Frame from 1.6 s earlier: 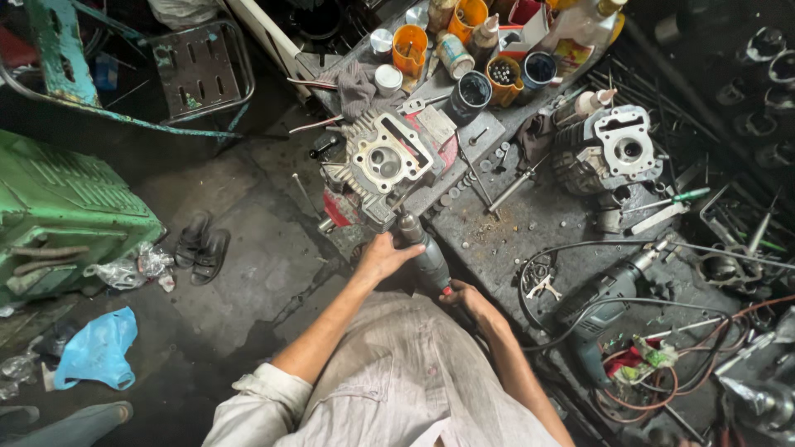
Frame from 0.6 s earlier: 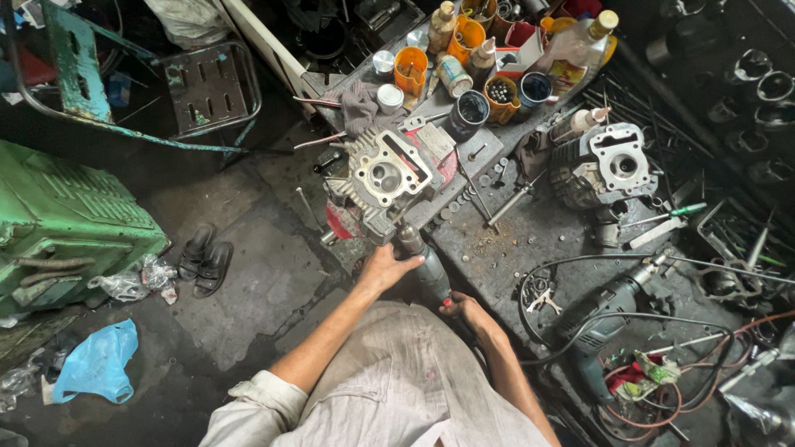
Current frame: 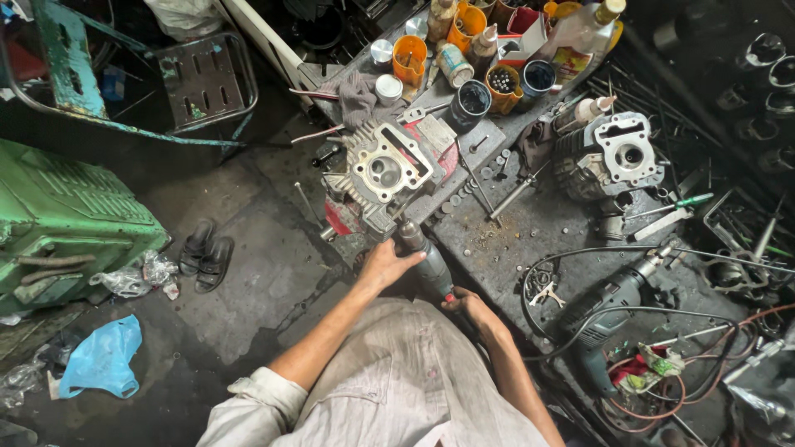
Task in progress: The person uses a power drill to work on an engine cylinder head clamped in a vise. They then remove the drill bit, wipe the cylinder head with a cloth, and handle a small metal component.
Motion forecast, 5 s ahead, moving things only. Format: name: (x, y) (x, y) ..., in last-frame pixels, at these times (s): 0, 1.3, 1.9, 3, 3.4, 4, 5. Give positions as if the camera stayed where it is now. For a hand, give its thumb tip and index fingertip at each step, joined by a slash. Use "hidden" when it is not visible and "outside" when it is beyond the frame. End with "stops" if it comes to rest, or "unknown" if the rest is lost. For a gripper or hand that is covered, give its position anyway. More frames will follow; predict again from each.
grey power drill with red switch: (430, 267) (431, 269) (432, 268) (435, 275) (453, 275) (470, 265) (465, 258)
thin metal drill bit: (400, 216) (400, 216) (399, 215) (405, 222) (445, 220) (488, 207) (489, 170)
left hand: (423, 257)/(405, 236) (426, 257)/(406, 233) (426, 256)/(401, 229) (429, 259)/(405, 255) (459, 261)/(447, 236) (518, 236)/(509, 220) (526, 164)/(514, 196)
right hand: (445, 307)/(442, 291) (445, 308)/(449, 287) (446, 308)/(451, 289) (469, 279)/(450, 294) (468, 292)/(453, 295) (471, 296)/(459, 282) (469, 294)/(462, 284)

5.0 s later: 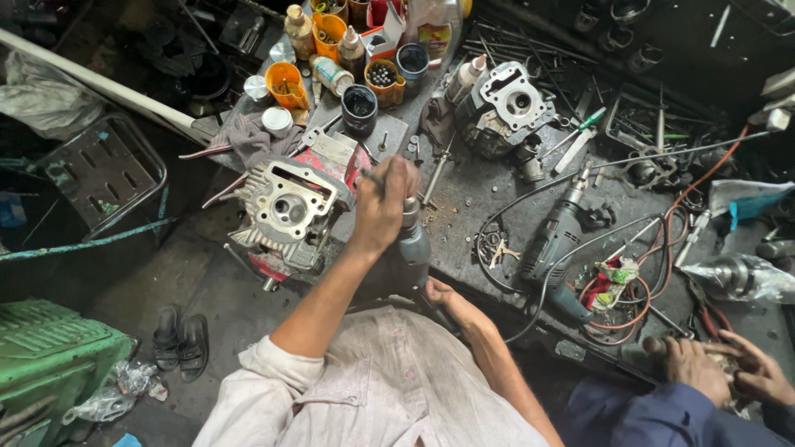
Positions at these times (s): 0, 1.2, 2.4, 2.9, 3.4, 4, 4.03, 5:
grey power drill with red switch: (412, 252) (461, 219) stops
left hand: (399, 161)/(408, 191) (371, 297)/(367, 273) (282, 267)/(269, 199) (275, 265)/(275, 202) (277, 268)/(273, 204) (274, 258)/(265, 198) (274, 258)/(265, 198) (290, 267)/(272, 209)
right hand: (425, 286)/(418, 277) (383, 223)/(372, 228) (331, 237)/(328, 233) (328, 235)/(321, 233) (331, 237)/(327, 240) (327, 240)/(323, 236) (327, 240)/(323, 237) (332, 240)/(329, 239)

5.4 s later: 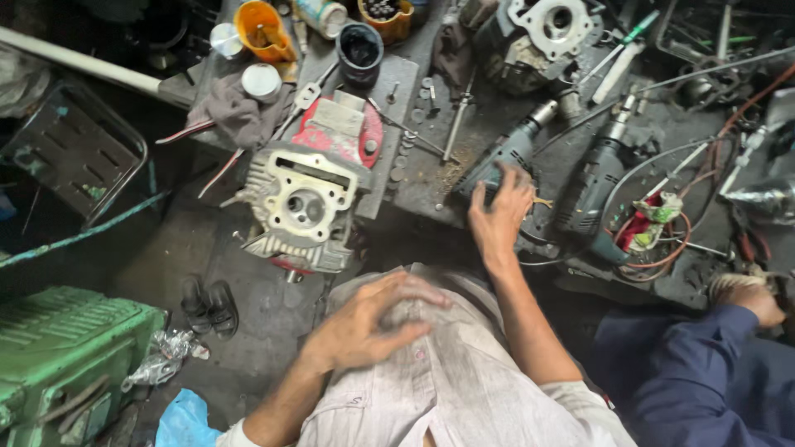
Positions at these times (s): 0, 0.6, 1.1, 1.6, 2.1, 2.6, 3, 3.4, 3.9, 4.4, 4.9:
grey power drill with red switch: (496, 171) (498, 174) (436, 220) (439, 248) (426, 260) (416, 248) (411, 248) stops
left hand: (430, 335)/(443, 301) (475, 327)/(485, 300) (470, 220)/(463, 195) (464, 246)/(447, 237) (399, 276)/(362, 233) (368, 239)/(364, 219) (372, 243)/(362, 220) (401, 244)/(384, 219) (399, 235)/(389, 223) (396, 234)/(388, 231) (385, 223)/(377, 219)
right hand: (479, 183)/(500, 160) (540, 105)/(554, 124) (444, 246)/(453, 205) (452, 287)/(453, 232) (443, 286)/(423, 249) (437, 281)/(422, 258) (430, 280)/(419, 254) (426, 282)/(415, 252) (417, 286)/(433, 253) (428, 272)/(427, 251) (426, 271)/(423, 252)

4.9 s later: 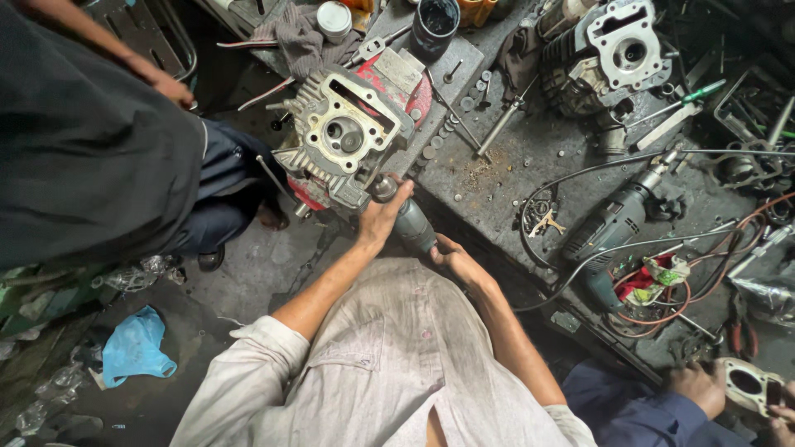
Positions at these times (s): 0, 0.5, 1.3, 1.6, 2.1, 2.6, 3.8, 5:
left hand: (408, 186)/(400, 181) (406, 175)/(398, 176) (400, 165)/(402, 167) (406, 211)/(392, 181) (405, 214)/(382, 184) (404, 211)/(384, 184) stops
right hand: (428, 250)/(429, 234) (429, 249)/(429, 233) (432, 249)/(435, 230) (431, 250)/(432, 231) (431, 247)/(433, 228) (430, 246)/(436, 228) (431, 243)/(439, 224) (431, 239)/(438, 220)

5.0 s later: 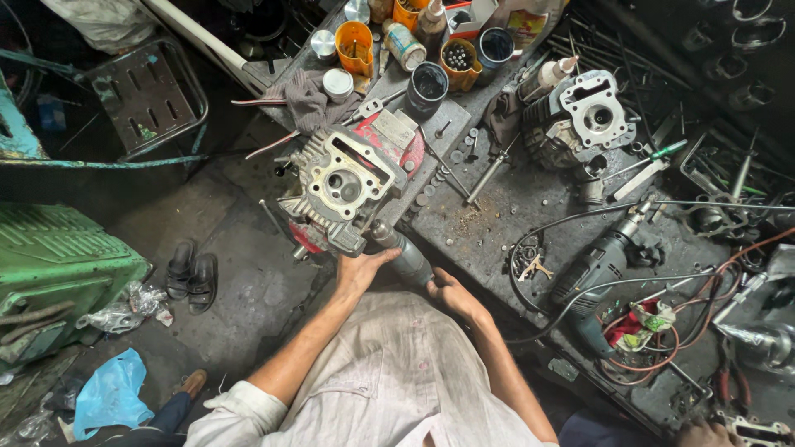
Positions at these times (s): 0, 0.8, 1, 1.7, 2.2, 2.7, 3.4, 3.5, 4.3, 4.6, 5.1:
left hand: (399, 251)/(381, 226) (398, 252)/(382, 229) (397, 252)/(382, 229) (393, 253)/(381, 230) (391, 254)/(378, 233) (391, 257)/(380, 232) (388, 257)/(381, 232) (391, 258)/(381, 231) (392, 260)/(373, 229) (397, 263)/(378, 237) (399, 277)/(371, 259)
right hand: (424, 282)/(431, 263) (424, 282)/(433, 264) (423, 282)/(431, 264) (424, 281)/(432, 263) (424, 285)/(432, 268) (424, 292)/(430, 276) (418, 297)/(424, 282) stops

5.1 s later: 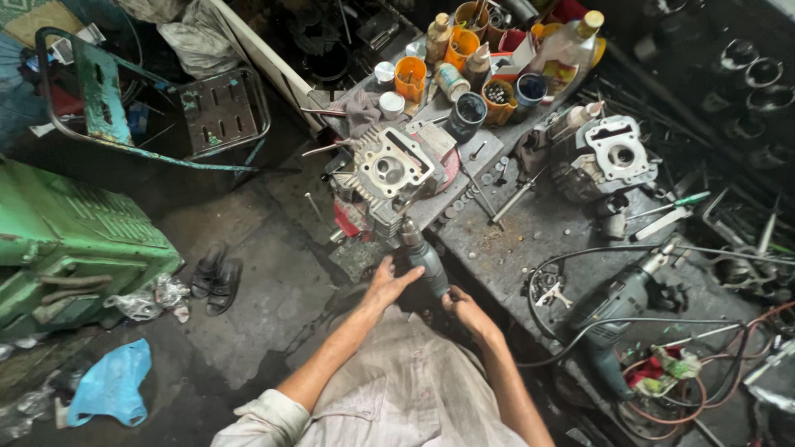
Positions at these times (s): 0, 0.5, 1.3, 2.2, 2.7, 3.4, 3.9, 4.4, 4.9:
left hand: (422, 269)/(397, 255) (419, 251)/(420, 267) (422, 252)/(416, 260) (426, 249)/(420, 251) (427, 249)/(418, 250) (427, 248)/(419, 252) (428, 247)/(421, 251) (428, 248)/(411, 263) (428, 246)/(408, 259)

